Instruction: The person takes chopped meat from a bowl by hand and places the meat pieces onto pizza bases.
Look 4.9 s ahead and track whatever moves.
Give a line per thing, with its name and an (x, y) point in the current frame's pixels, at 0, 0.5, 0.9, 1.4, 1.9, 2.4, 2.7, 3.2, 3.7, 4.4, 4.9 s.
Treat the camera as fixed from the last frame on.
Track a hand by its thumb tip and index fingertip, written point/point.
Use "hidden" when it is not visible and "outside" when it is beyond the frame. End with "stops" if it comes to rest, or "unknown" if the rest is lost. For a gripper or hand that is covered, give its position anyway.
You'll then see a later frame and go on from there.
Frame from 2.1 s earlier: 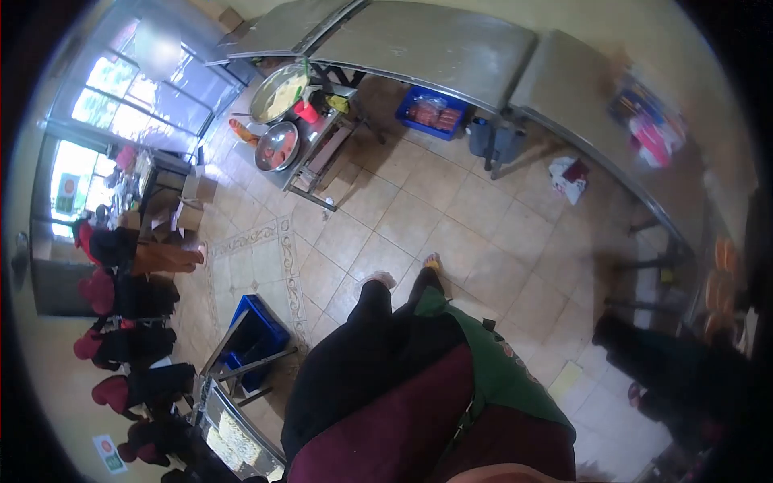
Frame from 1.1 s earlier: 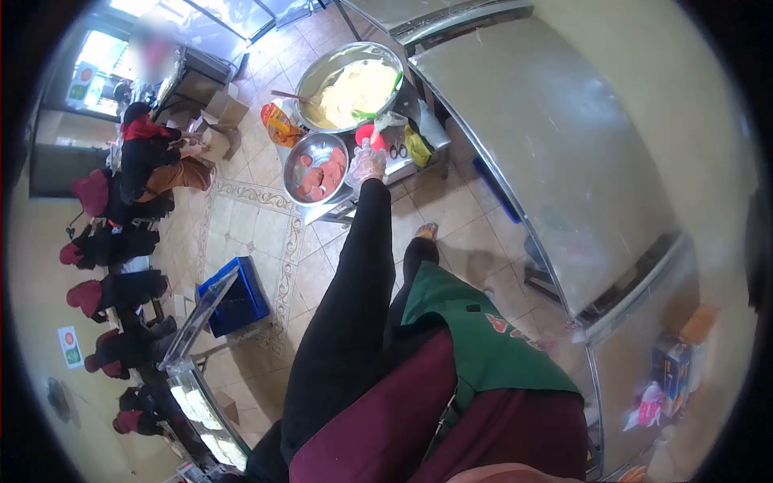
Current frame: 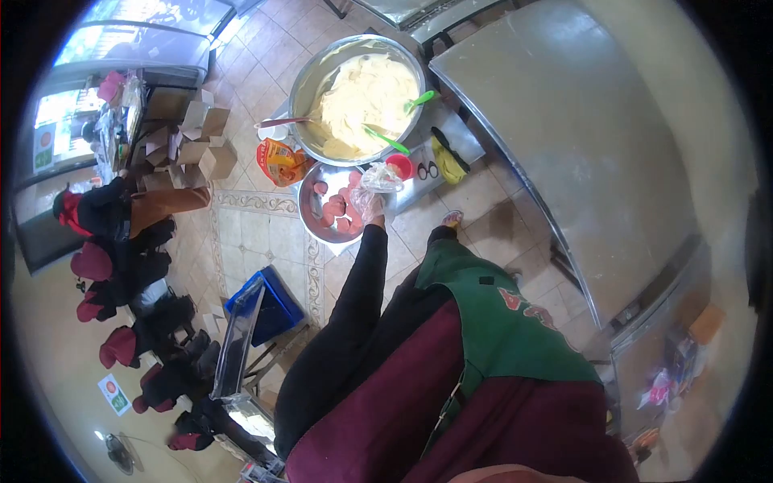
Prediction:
clear plastic piping bag of pale sauce: (382, 180) (415, 207) (566, 320) (568, 428) (575, 436) (580, 446) (599, 449) (607, 433) (586, 419) (483, 322) (375, 211)
left hand: (375, 178)/(366, 177) (422, 204)/(422, 197) (588, 345)/(593, 335) (562, 463)/(566, 460) (570, 471)/(571, 470) (584, 477)/(583, 478) (597, 479)/(597, 478) (600, 465)/(601, 461) (588, 453)/(595, 446) (502, 384)/(501, 376) (398, 275)/(402, 258)
right hand: (533, 310)/(530, 306) (524, 305)/(528, 297) (564, 328)/(589, 318) (558, 446)/(570, 446) (569, 443)/(577, 446) (582, 452)/(588, 454) (595, 463)/(600, 465) outside (590, 450)/(600, 443) (521, 383)/(519, 368) (544, 279)/(543, 271)

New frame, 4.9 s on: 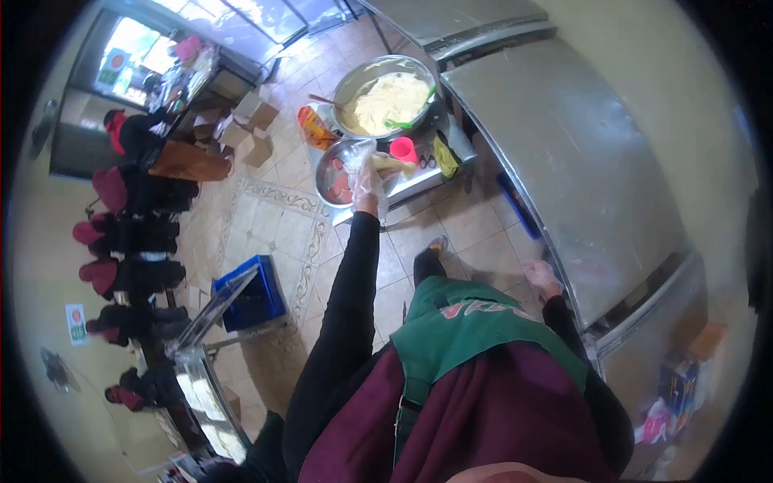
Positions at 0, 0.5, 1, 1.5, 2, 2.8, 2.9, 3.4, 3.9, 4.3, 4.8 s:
clear plastic piping bag of pale sauce: (376, 161) (391, 145) (405, 162) (405, 162) hidden hidden hidden hidden hidden hidden hidden
left hand: (376, 147)/(383, 150) (421, 125)/(417, 124) (478, 173)/(475, 167) (507, 250)/(504, 243) (542, 333)/(539, 326) outside outside outside outside/(637, 478) stops
right hand: (524, 272)/(523, 265) (494, 337)/(492, 337) (454, 361)/(453, 359) (470, 399)/(469, 395) (498, 420)/(500, 417) outside outside outside outside outside outside

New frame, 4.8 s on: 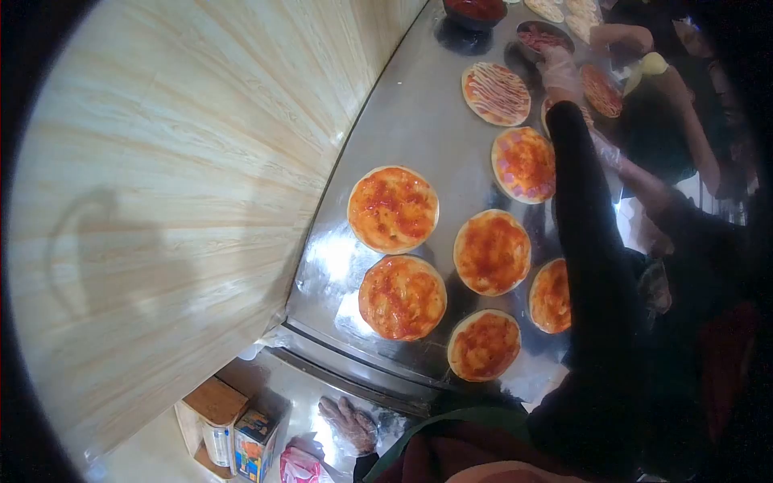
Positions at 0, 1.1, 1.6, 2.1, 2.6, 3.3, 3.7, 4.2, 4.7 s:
small metal bowl of chopped meat: (542, 42) (328, 436) (339, 427) (339, 427) (339, 427) (339, 419) (338, 387) (345, 279) (421, 131)
left hand: (361, 412)/(341, 398) (318, 439)/(316, 415) (319, 449)/(301, 436) (418, 373)/(421, 351) (317, 451)/(300, 443) (322, 443)/(312, 431) (317, 421)/(311, 406) (313, 331)/(310, 324) (398, 148)/(390, 150)
right hand: (541, 60)/(542, 47) (371, 463)/(361, 464) (460, 426)/(470, 419) (512, 358)/(513, 338) (426, 428)/(422, 416) (351, 422)/(338, 411) (339, 411)/(330, 404) (351, 338)/(336, 318) (473, 155)/(468, 129)

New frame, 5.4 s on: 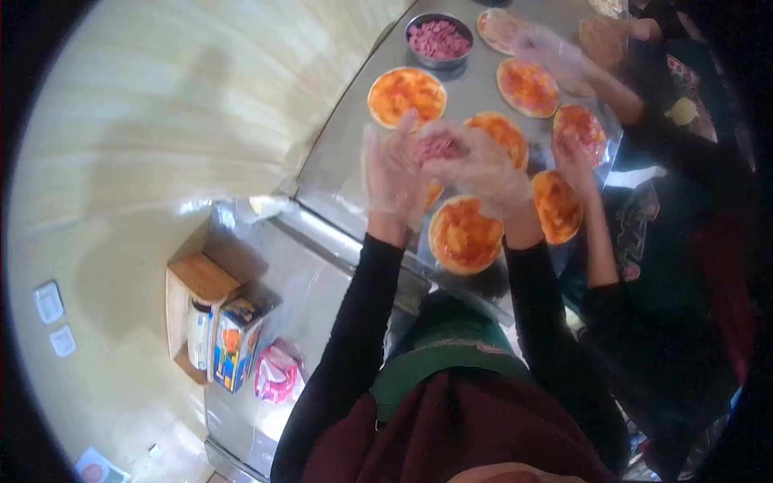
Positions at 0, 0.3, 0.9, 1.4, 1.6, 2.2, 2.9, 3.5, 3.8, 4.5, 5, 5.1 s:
handful of chopped pink meat: (438, 147) (386, 246) (409, 259) (417, 269) (419, 273) (420, 294) (415, 290) (394, 288) (397, 281) (412, 283) (397, 282) (397, 281)
left hand: (368, 128)/(406, 111) (365, 222)/(395, 201) (396, 237)/(414, 221) (401, 244)/(422, 227) (404, 247)/(427, 230) (413, 275)/(430, 258) (403, 274)/(422, 258) (379, 269)/(397, 250) (384, 264)/(403, 245) (397, 265)/(419, 248) (385, 265)/(402, 243) (385, 265)/(402, 243)
right hand: (433, 167)/(424, 144) (393, 254)/(380, 232) (423, 281)/(416, 269) (443, 289)/(440, 277) (442, 284)/(440, 270) (437, 301)/(434, 285) (435, 291)/(435, 285) (436, 230)/(437, 221) (429, 241)/(430, 228) (431, 273)/(433, 259) (450, 212)/(456, 206) (449, 212)/(454, 206)

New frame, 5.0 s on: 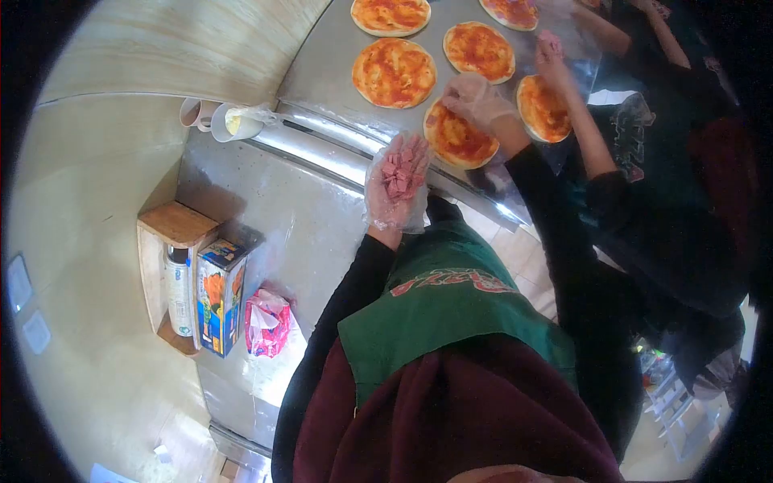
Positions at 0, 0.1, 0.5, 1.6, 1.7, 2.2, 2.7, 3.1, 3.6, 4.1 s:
handful of chopped pink meat: (400, 174) (399, 173) (406, 171) (412, 165) (412, 175) (402, 195) (392, 198) (388, 193) stops
left hand: (385, 153)/(401, 133) (385, 154)/(400, 134) (392, 149)/(408, 131) (401, 144)/(416, 124) (400, 154)/(416, 135) (391, 176)/(407, 157) (380, 178)/(395, 157) (372, 176)/(388, 155) stops
right hand: (447, 102)/(452, 99) (445, 103)/(450, 99) (445, 105)/(446, 100) (481, 192)/(482, 183) (480, 192)/(482, 183) (489, 188)/(489, 181) (499, 179)/(499, 174) (482, 115)/(482, 112) (458, 93)/(460, 91) (472, 96)/(468, 93)

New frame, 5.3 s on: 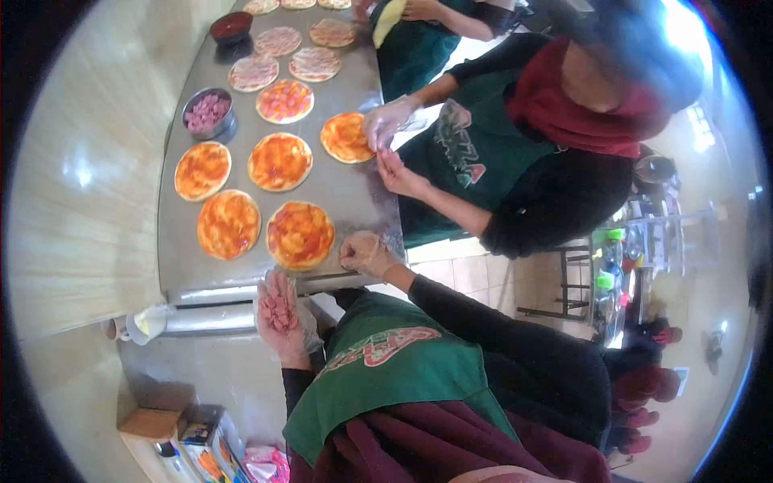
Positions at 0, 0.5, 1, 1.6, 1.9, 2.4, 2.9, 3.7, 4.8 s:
handful of chopped pink meat: (277, 309) (270, 328) (268, 336) (271, 321) (282, 302) (290, 291) (284, 303) (290, 298) (293, 306)
left hand: (263, 304)/(261, 279) (254, 321)/(251, 299) (248, 333)/(249, 310) (251, 315)/(254, 290) (260, 294)/(265, 265) (268, 282)/(275, 257) (264, 292)/(269, 267) (267, 290)/(273, 268) (280, 295)/(282, 274)
right hand: (346, 261)/(350, 255) (337, 222)/(340, 218) (294, 203)/(296, 200) (293, 211)/(293, 207) (286, 278)/(282, 270) (295, 268)/(291, 260) (316, 204)/(323, 205) (289, 275)/(283, 267) (297, 285)/(296, 277)

